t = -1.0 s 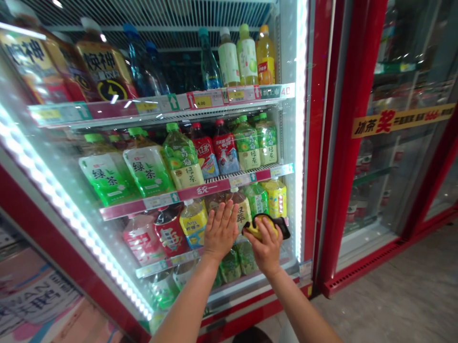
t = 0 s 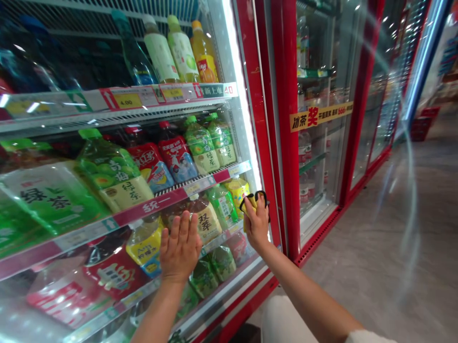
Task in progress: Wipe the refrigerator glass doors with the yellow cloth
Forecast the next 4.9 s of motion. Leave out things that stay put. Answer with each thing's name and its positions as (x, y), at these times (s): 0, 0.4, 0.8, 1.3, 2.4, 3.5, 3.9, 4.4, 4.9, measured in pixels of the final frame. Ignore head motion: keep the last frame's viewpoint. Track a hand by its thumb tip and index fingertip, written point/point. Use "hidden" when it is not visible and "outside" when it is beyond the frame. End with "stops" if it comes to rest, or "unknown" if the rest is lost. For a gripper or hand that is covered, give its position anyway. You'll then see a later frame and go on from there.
yellow cloth with black trim: (253, 207) (260, 207) (264, 189) (266, 210) (243, 254) (227, 243) (210, 271) (182, 291) (164, 300)
left hand: (196, 234)/(195, 216) (197, 232)/(196, 216) (198, 232)/(196, 216) (199, 233)/(197, 217) (198, 236)/(198, 219) (170, 297)/(146, 285) (153, 318)/(114, 312) (136, 341)/(99, 327) outside/(100, 328)
right hand: (249, 211)/(246, 196) (254, 209)/(255, 192) (257, 199)/(261, 183) (261, 219)/(266, 204) (239, 262)/(230, 250) (217, 260)/(207, 247) (200, 290)/(181, 288) (170, 315)/(141, 323) (150, 332)/outside

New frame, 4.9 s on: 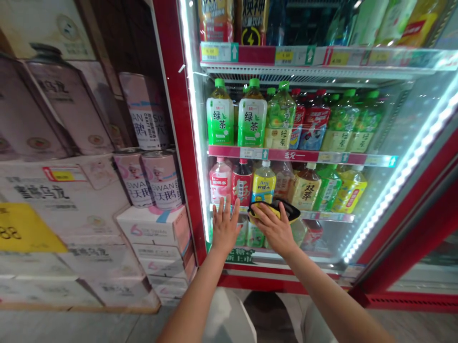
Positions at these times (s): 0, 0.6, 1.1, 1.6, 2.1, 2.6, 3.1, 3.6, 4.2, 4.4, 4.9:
yellow cloth with black trim: (273, 212) (268, 190) (244, 199) (221, 205) (210, 214) (212, 227) (224, 235) (251, 232) (276, 208) (268, 221) (294, 230)
left hand: (241, 224)/(239, 200) (231, 225)/(227, 202) (214, 229)/(205, 206) (202, 237)/(192, 216) (194, 251)/(184, 232) (192, 260)/(182, 239) (194, 261)/(188, 241) (214, 253)/(211, 232) (238, 239)/(238, 218) (241, 236)/(242, 216) (262, 234)/(267, 215)
right hand: (258, 223)/(246, 216) (252, 203)/(241, 190) (231, 212)/(225, 206) (207, 221)/(202, 215) (199, 228)/(193, 223) (200, 240)/(195, 236) (210, 248)/(205, 243) (242, 244)/(233, 240) (262, 221)/(252, 212) (257, 234)/(248, 229) (284, 239)/(273, 233)

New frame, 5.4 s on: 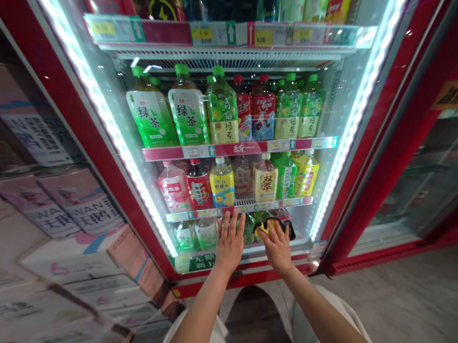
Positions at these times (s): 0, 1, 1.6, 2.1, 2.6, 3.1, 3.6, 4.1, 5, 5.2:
yellow cloth with black trim: (274, 230) (303, 222) (306, 218) (297, 211) (322, 215) (320, 228) (316, 235) (300, 241) (271, 246) (276, 238)
left hand: (242, 236)/(244, 216) (245, 234)/(246, 214) (251, 234)/(249, 221) (253, 240)/(257, 227) (271, 246)/(281, 234) (279, 247)/(290, 234) (277, 247)/(287, 234) (265, 247)/(273, 236) (237, 254)/(241, 242) (233, 256)/(234, 244)
right hand: (266, 233)/(257, 225) (293, 228)/(297, 216) (296, 224)/(305, 211) (291, 221)/(292, 207) (312, 223)/(321, 209) (312, 227)/(328, 217) (311, 233)/(323, 224) (292, 245)/(287, 233) (264, 252)/(255, 247) (264, 247)/(257, 239)

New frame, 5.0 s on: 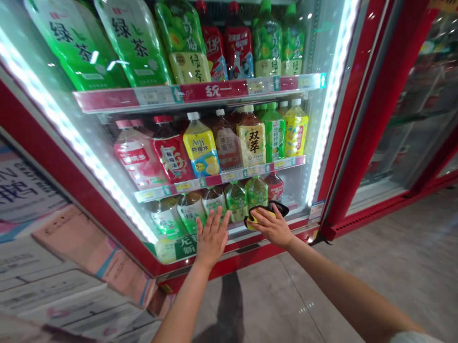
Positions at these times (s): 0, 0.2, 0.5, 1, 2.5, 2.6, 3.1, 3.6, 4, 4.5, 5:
yellow cloth with black trim: (265, 215) (269, 205) (253, 223) (241, 222) (186, 242) (187, 241) (163, 233) (142, 227) (147, 231) (164, 243) (164, 256)
left hand: (228, 230)/(229, 213) (223, 233)/(221, 216) (216, 237)/(212, 217) (207, 242)/(204, 222) (159, 264)/(139, 247) (158, 265)/(136, 249) (147, 279)/(126, 263) (128, 293)/(116, 278) (108, 299)/(89, 287) (107, 300)/(90, 285) (115, 297)/(101, 282)
right hand: (258, 224)/(248, 220) (257, 217)/(248, 210) (248, 233)/(234, 231) (232, 237)/(220, 233) (174, 261)/(160, 260) (172, 261)/(158, 259) (145, 255)/(133, 251) (124, 255)/(115, 250) (130, 259)/(119, 255) (147, 270)/(136, 267) (150, 280)/(139, 276)

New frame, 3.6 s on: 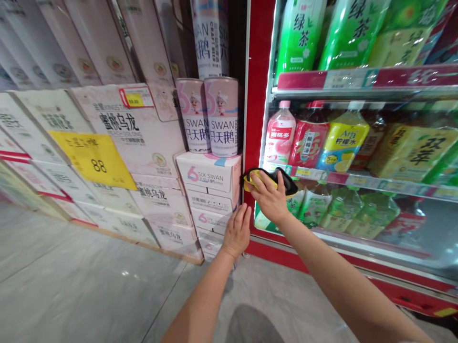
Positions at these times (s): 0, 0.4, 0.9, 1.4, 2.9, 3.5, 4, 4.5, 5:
yellow cloth with black trim: (268, 182) (268, 186) (270, 202) (262, 212) (336, 241) (352, 239) (366, 238) (374, 241) (416, 245)
left hand: (244, 223)/(250, 208) (237, 219)/(240, 205) (236, 219)/(239, 204) (239, 220)/(244, 206) (290, 230)/(306, 217) (311, 232)/(328, 219) (320, 233)/(338, 222) (336, 235)/(360, 225) (352, 245)/(383, 238)
right hand: (253, 196)/(248, 189) (253, 201)/(247, 194) (255, 215)/(248, 209) (250, 223)/(244, 216) (323, 247)/(314, 241) (346, 248)/(334, 242) (359, 248)/(344, 240) (368, 250)/(352, 240) (405, 253)/(400, 234)

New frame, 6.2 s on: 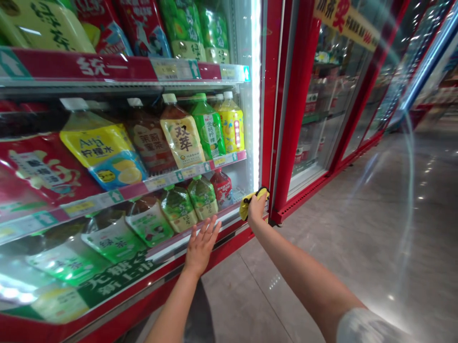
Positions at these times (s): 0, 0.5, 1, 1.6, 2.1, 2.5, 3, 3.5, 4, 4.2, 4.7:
yellow cloth with black trim: (253, 202) (257, 202) (257, 190) (251, 179) (238, 179) (229, 188) (194, 194) (156, 208) (122, 223) (99, 256) (55, 274)
left hand: (206, 240)/(222, 223) (207, 237)/(223, 220) (205, 237)/(216, 218) (194, 238)/(202, 218) (194, 229)/(196, 210) (181, 233)/(178, 213) (139, 252)/(129, 232) (94, 277)/(61, 260) (50, 305)/(4, 292) (38, 314)/outside outside
right hand: (249, 198)/(253, 181) (255, 191)/(260, 181) (254, 195)/(264, 180) (244, 184)/(252, 169) (229, 188)/(232, 171) (218, 195)/(210, 184) (182, 208)/(169, 196) (143, 225)/(119, 213) (109, 245)/(73, 244) (84, 287)/(43, 301) (26, 318)/outside

